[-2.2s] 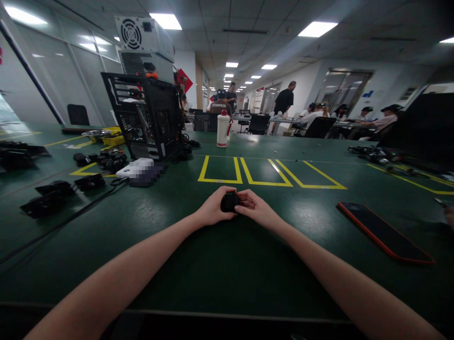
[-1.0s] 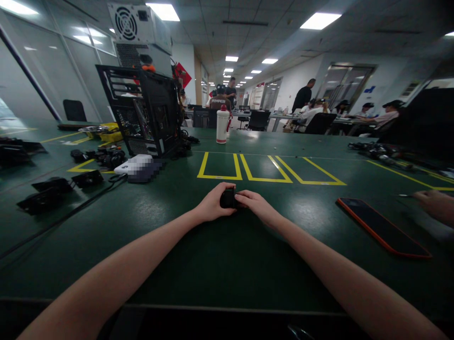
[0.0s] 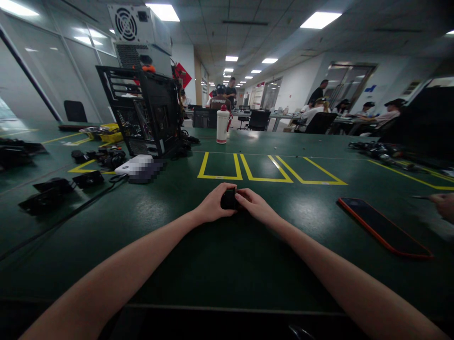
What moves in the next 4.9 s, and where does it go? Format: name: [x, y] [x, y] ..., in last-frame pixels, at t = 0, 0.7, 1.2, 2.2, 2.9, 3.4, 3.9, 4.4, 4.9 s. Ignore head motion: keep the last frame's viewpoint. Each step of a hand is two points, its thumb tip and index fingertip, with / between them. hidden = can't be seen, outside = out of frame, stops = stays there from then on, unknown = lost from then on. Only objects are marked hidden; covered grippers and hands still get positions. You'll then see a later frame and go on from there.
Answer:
right hand: [236, 196]/[234, 195] [237, 203]/[235, 195] [236, 198]/[235, 198] [236, 195]/[236, 192] [236, 195]/[236, 198] [237, 204]/[235, 197] [238, 194]/[237, 196] [238, 210]/[236, 197] [237, 201]/[237, 192]

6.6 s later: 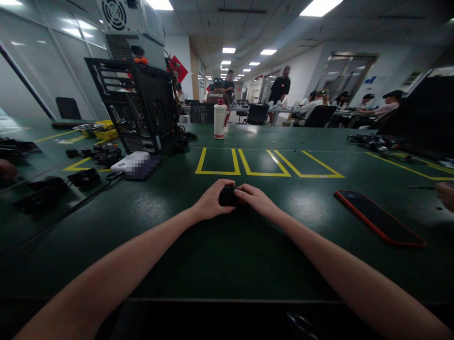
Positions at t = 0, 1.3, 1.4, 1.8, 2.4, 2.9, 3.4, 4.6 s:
right hand: [236, 193]/[234, 193] [236, 192]/[234, 195] [237, 189]/[236, 199] [237, 202]/[232, 188] [237, 190]/[233, 190] [236, 199]/[231, 189] [236, 192]/[233, 189] [240, 187]/[241, 201]

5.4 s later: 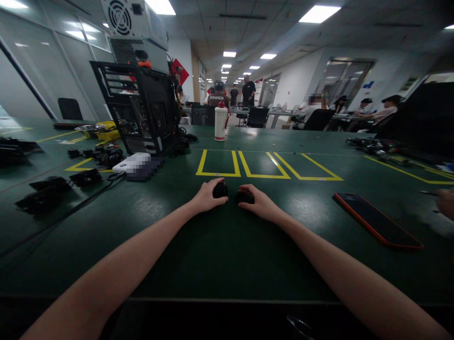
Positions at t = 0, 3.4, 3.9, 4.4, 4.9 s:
black rounded plastic body: [220, 191] hidden hidden [103, 245] [188, 233]
black screw-in plastic part: [245, 197] [277, 277] [276, 277] [274, 277] [242, 254]
right hand: [239, 205]/[239, 188] [270, 269]/[262, 258] [268, 271]/[260, 259] [266, 273]/[258, 260] [216, 256]/[212, 227]

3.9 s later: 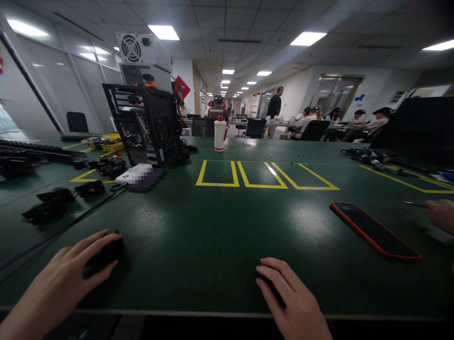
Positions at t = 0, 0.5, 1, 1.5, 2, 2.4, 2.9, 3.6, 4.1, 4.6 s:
black rounded plastic body: hidden [105, 256] [187, 243] [196, 245] [194, 242] [196, 243] [197, 246] [206, 235] [222, 212] [223, 215]
black screw-in plastic part: [272, 288] [271, 288] [239, 265] [213, 246] [213, 250] [214, 249] [214, 246] [220, 235] [233, 212] [233, 217]
right hand: [264, 282]/[257, 270] [263, 284]/[255, 271] [214, 266]/[211, 237] [205, 252]/[204, 239] [204, 260]/[203, 239] [204, 259]/[202, 239] [211, 255]/[203, 237] [219, 246]/[214, 226] [232, 219]/[229, 206] [231, 213]/[230, 206]

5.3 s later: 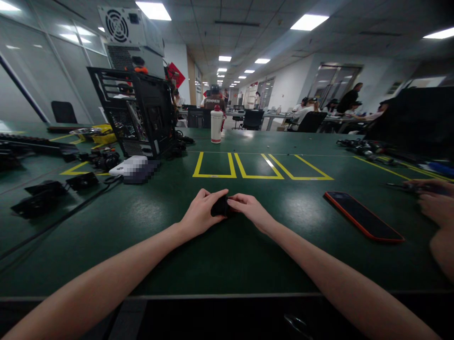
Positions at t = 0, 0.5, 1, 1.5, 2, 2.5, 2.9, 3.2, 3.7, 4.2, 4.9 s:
right hand: [228, 202]/[226, 201] [228, 210]/[226, 200] [228, 210]/[228, 199] [226, 212]/[227, 200] [226, 210]/[227, 199] [226, 208]/[226, 199] [227, 201]/[226, 195] [227, 208]/[225, 197] [228, 202]/[226, 198] stops

